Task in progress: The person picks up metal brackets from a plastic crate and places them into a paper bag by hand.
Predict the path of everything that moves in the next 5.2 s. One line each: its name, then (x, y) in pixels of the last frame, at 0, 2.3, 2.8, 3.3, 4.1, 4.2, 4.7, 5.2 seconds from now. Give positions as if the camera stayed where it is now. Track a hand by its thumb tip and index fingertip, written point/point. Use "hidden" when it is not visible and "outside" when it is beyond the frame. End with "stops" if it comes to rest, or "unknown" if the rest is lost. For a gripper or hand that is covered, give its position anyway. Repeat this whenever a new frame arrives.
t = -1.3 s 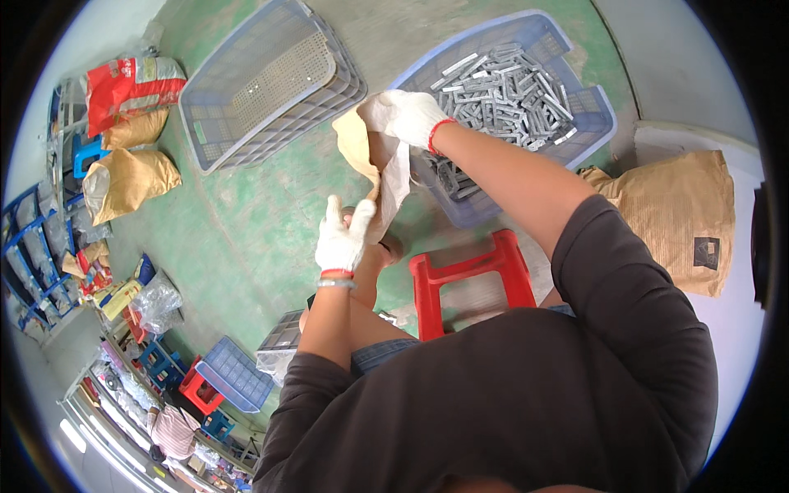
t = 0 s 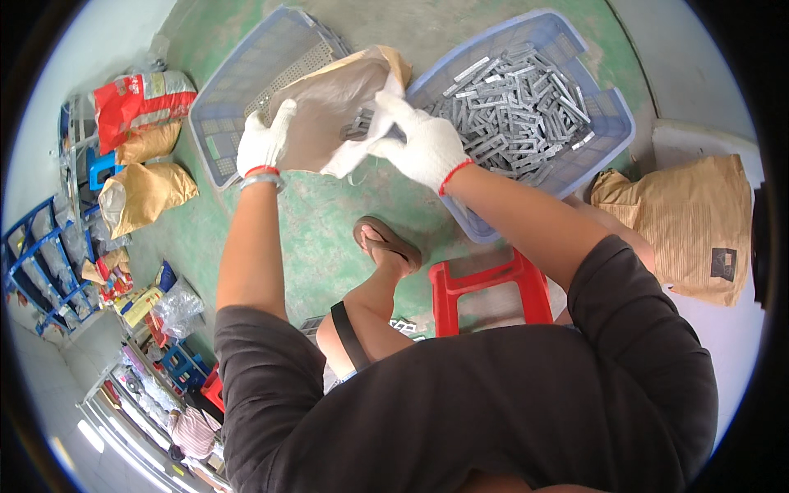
brown paper bag with white lining: (339, 111) (315, 108) stops
bunch of silver metal brackets: hidden (506, 104) (557, 157) (607, 481) outside outside (625, 418) (585, 442)
left hand: (289, 105)/(255, 115) (426, 198)/(424, 205) (542, 259)/(531, 209) outside outside outside (547, 359)/(597, 340) (447, 468)/(593, 414)
right hand: (380, 146)/(385, 98) (514, 106)/(515, 95) (536, 178)/(538, 143) (609, 480)/(623, 473) (572, 484)/(612, 460) (568, 473)/(619, 445) (658, 481)/(670, 451) (627, 491)/(690, 400)

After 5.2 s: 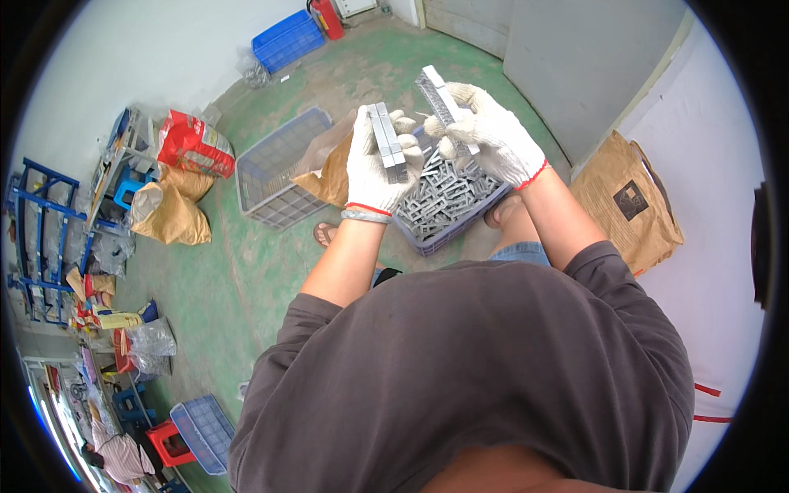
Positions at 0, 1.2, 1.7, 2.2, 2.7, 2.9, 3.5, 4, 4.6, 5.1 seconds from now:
brown paper bag with white lining: (328, 165) (328, 165) (350, 157) (347, 156) (332, 170) stops
bunch of silver metal brackets: (413, 128) (341, 191) (323, 156) hidden hidden hidden hidden hidden hidden hidden
bunch of silver metal brackets: hidden hidden hidden hidden hidden hidden hidden hidden (420, 116) (396, 109)
left hand: (360, 109)/(402, 112) (325, 167)/(345, 180) (344, 134)/(346, 144) (341, 165)/(323, 148) (331, 165)/(318, 157) (337, 179)/(322, 168) (339, 197)/(323, 188) (351, 201)/(334, 201) (395, 127)/(379, 139) (406, 115)/(407, 111)
right hand: (445, 121)/(438, 98) (424, 182)/(422, 159) (360, 163)/(358, 158) (359, 172)/(359, 172) (461, 187)/(464, 180) (469, 195)/(491, 186) (488, 214)/(492, 211) (458, 190)/(458, 192) (422, 134)/(414, 122) (414, 132)/(404, 109)

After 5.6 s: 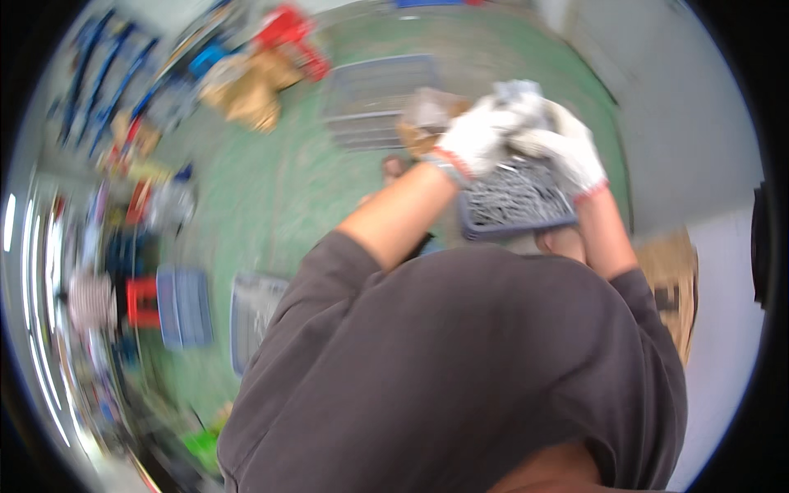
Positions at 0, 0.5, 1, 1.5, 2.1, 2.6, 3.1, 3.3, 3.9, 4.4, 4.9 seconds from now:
bunch of silver metal brackets: (518, 106) (544, 117) (542, 117) (545, 112) (514, 127) (518, 119) (512, 119) (509, 116) (497, 110) (475, 123) (454, 149)
left hand: (518, 106)/(527, 103) (513, 80)/(532, 91) (469, 70)/(517, 87) (482, 80)/(505, 93) (467, 76)/(497, 83) (469, 79)/(518, 91) (462, 79)/(509, 86) (453, 79)/(512, 88) (447, 82)/(489, 82) (451, 90)/(492, 87) (424, 123)/(463, 125)
right hand: (521, 134)/(522, 102) (558, 125)/(549, 115) (582, 128)/(570, 110) (578, 135)/(570, 94) (544, 178)/(542, 121) (544, 113)/(528, 100) (547, 101)/(528, 97) (545, 101)/(530, 100) (527, 122)/(545, 72) (514, 129)/(507, 76) (458, 181)/(458, 153)

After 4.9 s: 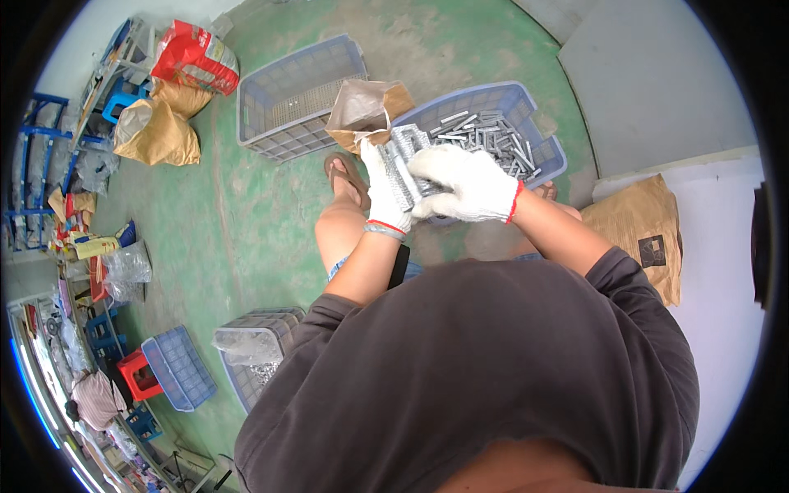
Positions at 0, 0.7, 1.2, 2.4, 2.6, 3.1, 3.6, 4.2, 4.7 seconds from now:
brown paper bag with white lining: (366, 113) (375, 103) (380, 100) (369, 111) stops
bunch of silver metal brackets: (406, 165) (371, 123) hidden hidden hidden hidden hidden hidden hidden
bunch of silver metal brackets: hidden hidden hidden hidden hidden hidden hidden (483, 150) (498, 125)
left hand: (361, 140)/(408, 128) (364, 97)/(375, 106) (373, 110)/(376, 117) (442, 186)/(435, 190) (445, 188)/(438, 192) (448, 187)/(441, 192) (449, 190)/(444, 198) (447, 185)/(440, 195) (433, 134)/(446, 147)
right hand: (421, 210)/(412, 172) (394, 133)/(398, 130) (391, 140)/(392, 135) (495, 168)/(478, 154) (493, 171)/(479, 154) (492, 167)/(482, 154) (492, 164)/(483, 154) (488, 153)/(486, 143) (516, 130)/(496, 112)

